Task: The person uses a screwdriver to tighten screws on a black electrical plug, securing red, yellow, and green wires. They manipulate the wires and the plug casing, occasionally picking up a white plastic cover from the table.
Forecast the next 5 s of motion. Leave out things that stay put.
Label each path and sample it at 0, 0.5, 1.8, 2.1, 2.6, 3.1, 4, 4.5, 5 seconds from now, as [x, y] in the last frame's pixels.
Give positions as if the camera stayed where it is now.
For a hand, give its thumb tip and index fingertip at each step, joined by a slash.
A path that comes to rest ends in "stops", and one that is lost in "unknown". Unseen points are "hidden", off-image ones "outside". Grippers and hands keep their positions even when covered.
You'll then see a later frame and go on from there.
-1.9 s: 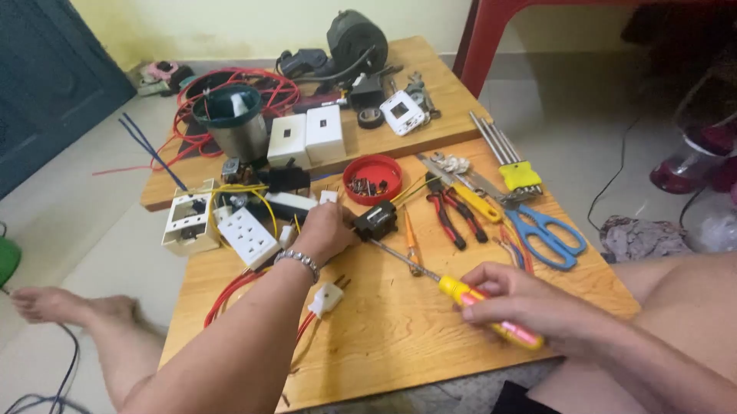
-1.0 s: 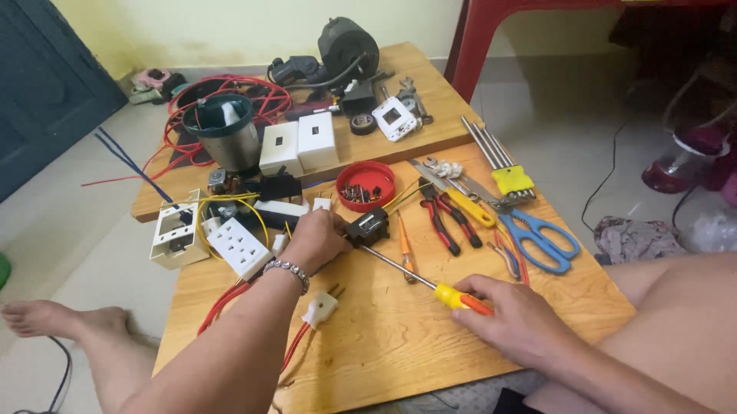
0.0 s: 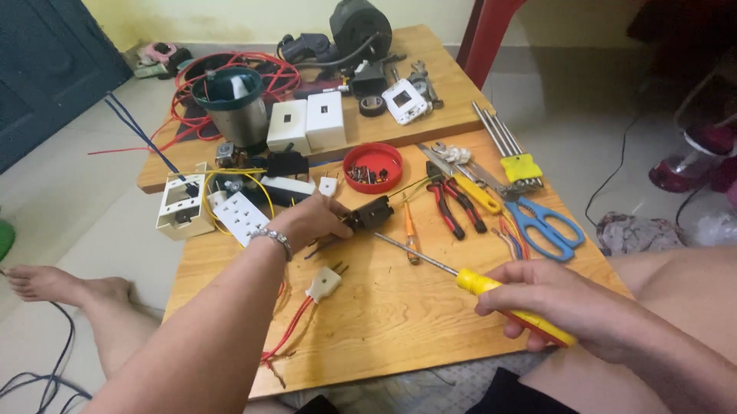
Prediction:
yellow-handled screwdriver: [470, 281] [471, 296] [436, 310] [433, 313] [433, 317] [450, 324] [468, 299] [406, 239] [406, 239]
black electrical plug block with wires: [371, 214] [368, 215] [368, 219] [369, 219] [367, 214] [381, 213] [378, 202] [387, 192] [386, 185]
short blue wire: [320, 248] [316, 252] [314, 250] [315, 250] [326, 250] [337, 251] [362, 253] [401, 258] [401, 241]
left hand: [347, 233]/[354, 222] [346, 239]/[354, 219] [343, 235]/[351, 230] [343, 235]/[350, 225] [344, 235]/[351, 226] [361, 226]/[364, 219] [367, 212]/[365, 213] [385, 212]/[384, 213] [388, 208]/[386, 207]
right hand: [486, 300]/[478, 305] [469, 309]/[464, 304] [448, 318]/[453, 313] [449, 309]/[448, 306] [438, 317]/[430, 316] [447, 327]/[444, 315] [467, 316]/[475, 302] [419, 257]/[418, 262] [400, 260]/[405, 257]

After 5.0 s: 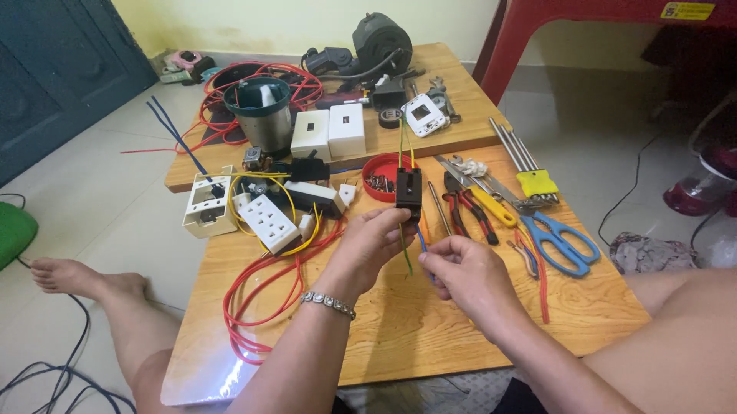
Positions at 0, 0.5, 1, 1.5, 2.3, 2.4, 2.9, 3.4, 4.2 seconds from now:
yellow-handled screwdriver: [444, 221] [444, 221] [444, 221] [466, 258] [509, 296] [512, 303] [464, 285] [436, 267] [459, 238]
black electrical plug block with wires: [409, 190] [410, 188] [406, 191] [396, 210] [393, 219] stops
short blue wire: [423, 244] [428, 249] [410, 254] [354, 248] hidden hidden hidden hidden hidden
left hand: [411, 211]/[407, 211] [418, 210]/[415, 211] [410, 211]/[406, 211] [385, 225]/[378, 210] [361, 236]/[373, 219] [358, 235]/[372, 220] [368, 238]/[374, 220] [366, 238]/[371, 224] [367, 231]/[373, 224]
right hand: [422, 261]/[426, 260] [420, 250]/[424, 251] [419, 252]/[426, 257] [452, 279]/[472, 262] [520, 325]/[530, 311] [531, 344]/[528, 323] [484, 330]/[488, 311] [474, 315]/[486, 295] [486, 289]/[490, 281]

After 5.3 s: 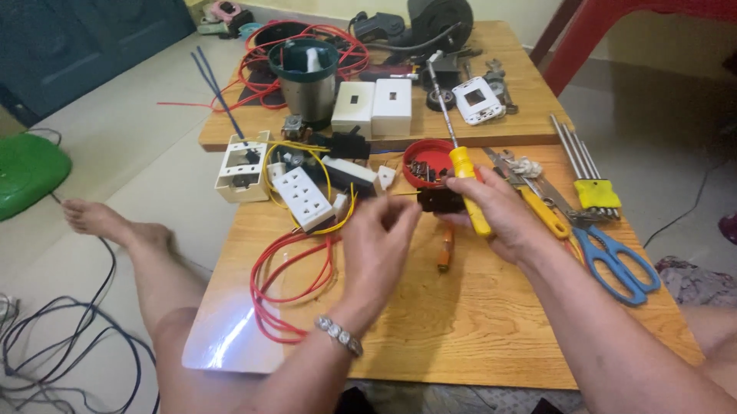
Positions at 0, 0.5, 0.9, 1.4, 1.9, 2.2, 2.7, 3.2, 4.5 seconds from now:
yellow-handled screwdriver: [461, 161] [460, 165] [467, 161] [462, 164] [470, 163] [467, 161] [483, 161] [477, 163] [501, 327]
short blue wire: hidden [387, 223] [387, 207] [384, 201] [381, 202] [377, 202] [379, 194] [395, 198] hidden
left hand: [421, 211]/[415, 213] [393, 207]/[396, 212] [403, 200]/[394, 192] [402, 200]/[394, 197] [398, 196]/[389, 193] [397, 195]/[388, 195] [390, 186]/[387, 184] [416, 192]/[415, 191] [399, 193]/[409, 209]
right hand: [443, 180]/[448, 169] [442, 183]/[448, 173] [449, 179]/[454, 169] [444, 184]/[449, 174] [453, 179]/[455, 171] [452, 178]/[454, 170] [473, 171]/[466, 167] [463, 175]/[460, 168] [511, 361]/[503, 334]

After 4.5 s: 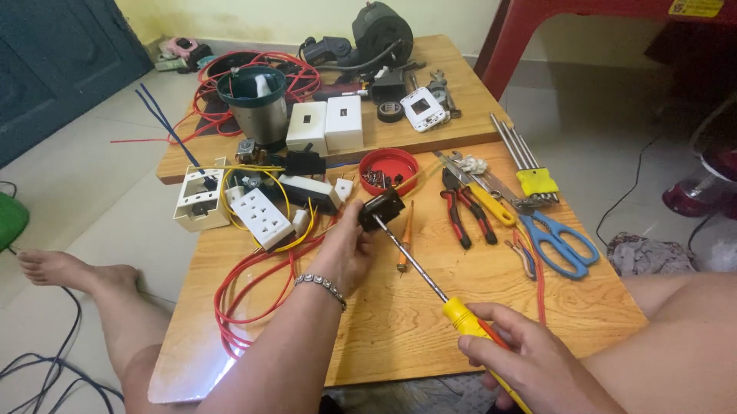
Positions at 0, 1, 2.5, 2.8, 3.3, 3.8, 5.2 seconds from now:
yellow-handled screwdriver: [457, 313] [443, 310] [448, 306] [452, 314] [447, 316] [444, 323] [463, 330]
black electrical plug block with wires: [381, 209] [388, 213] [394, 215] [395, 217] [395, 217] [395, 216] [403, 219]
left hand: [355, 199]/[367, 214] [363, 200]/[366, 218] [371, 204]/[377, 224] [374, 205]/[376, 228] [375, 208]/[375, 222] [373, 206]/[377, 224] [394, 209]/[387, 216]
right hand: [467, 343]/[461, 320] [455, 320]/[442, 329] [452, 313]/[454, 313] [443, 338]/[443, 316] [429, 323]/[430, 320] [424, 302]/[421, 313] [425, 297]/[434, 294]

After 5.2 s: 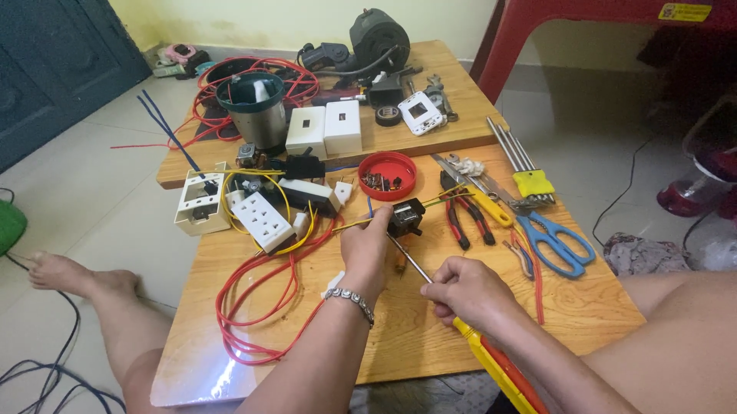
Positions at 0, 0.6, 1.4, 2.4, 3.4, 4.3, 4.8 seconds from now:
yellow-handled screwdriver: [464, 327] [467, 260] [476, 249] [473, 251] [474, 253] [478, 255] [557, 241]
black electrical plug block with wires: [404, 217] [408, 213] [436, 198] [430, 203] [433, 204] [437, 205] [522, 193]
short blue wire: [371, 208] [371, 207] [370, 205] [367, 199] [366, 202] [368, 206] [451, 233]
left hand: [395, 207]/[388, 215] [391, 195]/[387, 224] [374, 199]/[371, 191] [372, 193]/[367, 195] [354, 199]/[355, 186] [356, 206]/[358, 187] [452, 224]/[447, 220]
right hand: [427, 294]/[435, 292] [429, 208]/[435, 211] [456, 191]/[452, 203] [455, 188]/[447, 208] [457, 191]/[450, 210] [460, 194]/[454, 209] [548, 188]/[538, 193]

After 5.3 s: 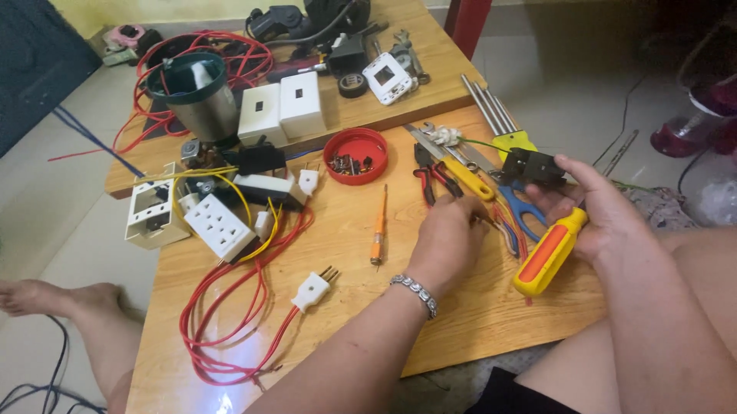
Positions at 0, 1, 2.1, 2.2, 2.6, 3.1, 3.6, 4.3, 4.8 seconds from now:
short red wire: [523, 247] [503, 270] [524, 258] [522, 258] [510, 248] [510, 269] stops
left hand: [479, 229]/[484, 219] [498, 254]/[497, 244] [503, 268]/[506, 258] [494, 267]/[498, 255] [488, 245]/[480, 239] [445, 228]/[446, 230] [464, 238]/[455, 238] [487, 242]/[492, 236] [486, 230]/[492, 228]

